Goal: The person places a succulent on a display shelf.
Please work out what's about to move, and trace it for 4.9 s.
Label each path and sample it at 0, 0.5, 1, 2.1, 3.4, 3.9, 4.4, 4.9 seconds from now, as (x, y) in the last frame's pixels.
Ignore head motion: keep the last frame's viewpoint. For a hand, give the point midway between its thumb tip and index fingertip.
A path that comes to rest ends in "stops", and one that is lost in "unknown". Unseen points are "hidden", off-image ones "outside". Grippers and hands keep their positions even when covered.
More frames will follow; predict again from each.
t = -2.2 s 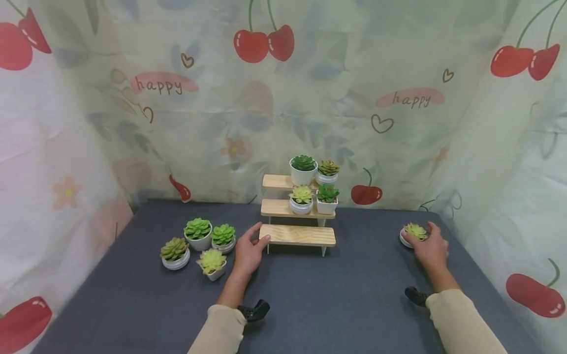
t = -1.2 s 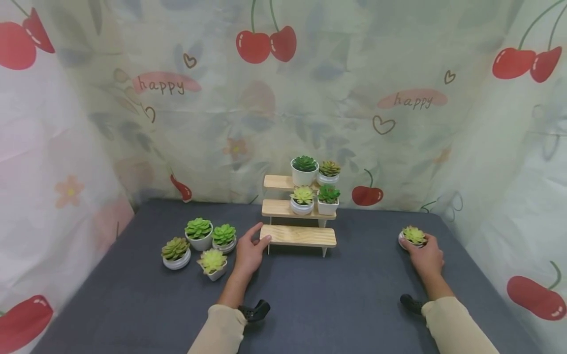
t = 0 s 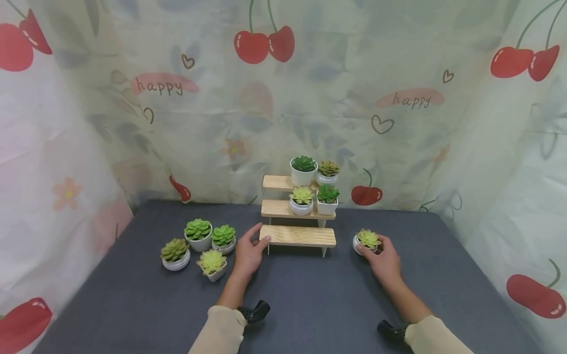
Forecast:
pale green succulent in round white pot: (367, 242) (349, 234) (332, 232) (324, 229) stops
right hand: (365, 238) (345, 231) (329, 228) (324, 226) stops

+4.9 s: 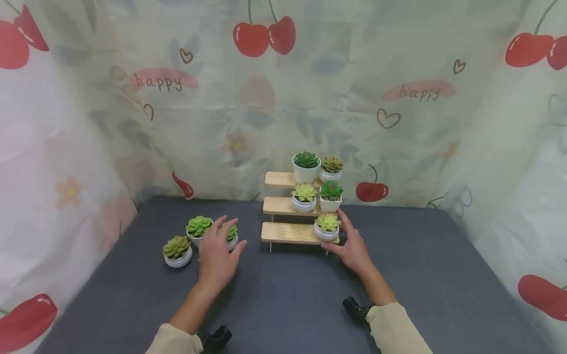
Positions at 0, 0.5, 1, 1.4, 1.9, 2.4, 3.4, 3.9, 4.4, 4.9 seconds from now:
yellow-green succulent in square white pot: (214, 262) (214, 262) (214, 262) (214, 261) (229, 266) (264, 269) (292, 235) (297, 229) stops
left hand: (244, 228) (218, 243) (209, 256) (214, 259) (231, 263) (264, 264) (290, 233) (293, 226) stops

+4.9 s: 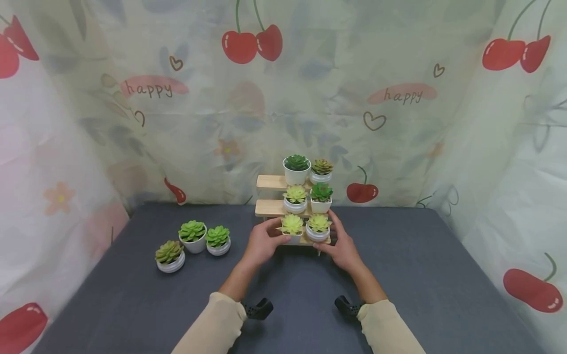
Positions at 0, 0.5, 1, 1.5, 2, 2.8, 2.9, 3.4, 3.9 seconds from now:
left hand: (288, 225) (290, 225) (284, 226) (258, 224) (238, 235) (213, 244) (213, 244) (216, 243) (225, 237)

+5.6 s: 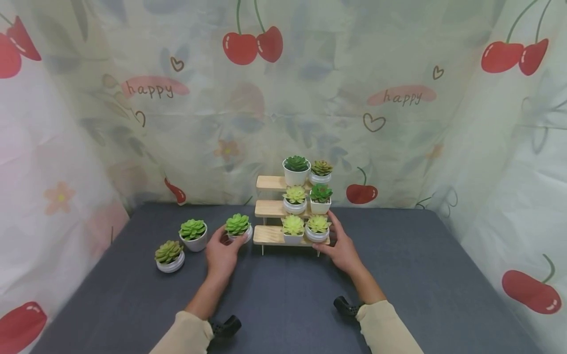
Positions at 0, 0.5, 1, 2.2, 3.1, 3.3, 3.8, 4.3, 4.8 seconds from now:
bright green succulent in low round white pot: (238, 229) (251, 227) (262, 229) (267, 226) stops
left hand: (239, 227) (252, 226) (262, 227) (267, 224) (244, 229) (234, 228) (220, 236) (200, 241) (178, 244)

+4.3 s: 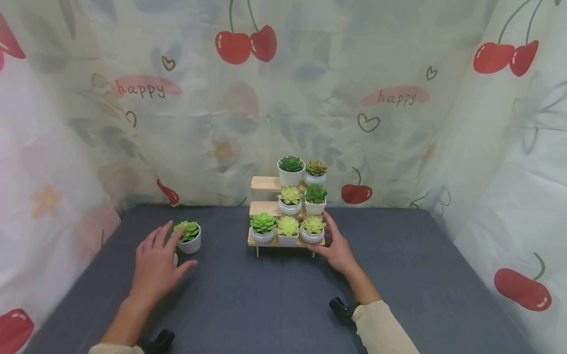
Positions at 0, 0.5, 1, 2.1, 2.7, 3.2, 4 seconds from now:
olive succulent in round white pot: (161, 259) (161, 259) (162, 259) (164, 248) (158, 243) (149, 226) (181, 201)
left hand: (194, 243) (171, 247) (163, 254) (167, 246) (161, 242) (153, 226) (184, 200)

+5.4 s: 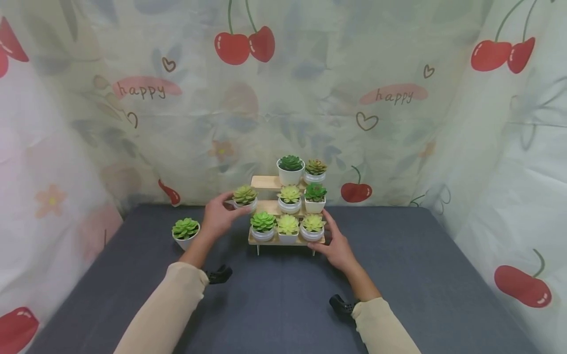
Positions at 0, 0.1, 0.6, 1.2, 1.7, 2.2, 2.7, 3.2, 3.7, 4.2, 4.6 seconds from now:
olive succulent in round white pot: (245, 199) (247, 200) (253, 199) (262, 198) stops
left hand: (246, 199) (247, 200) (251, 201) (254, 202) (254, 204) (245, 210) (227, 214) (210, 216) (207, 217) (198, 218) (193, 222)

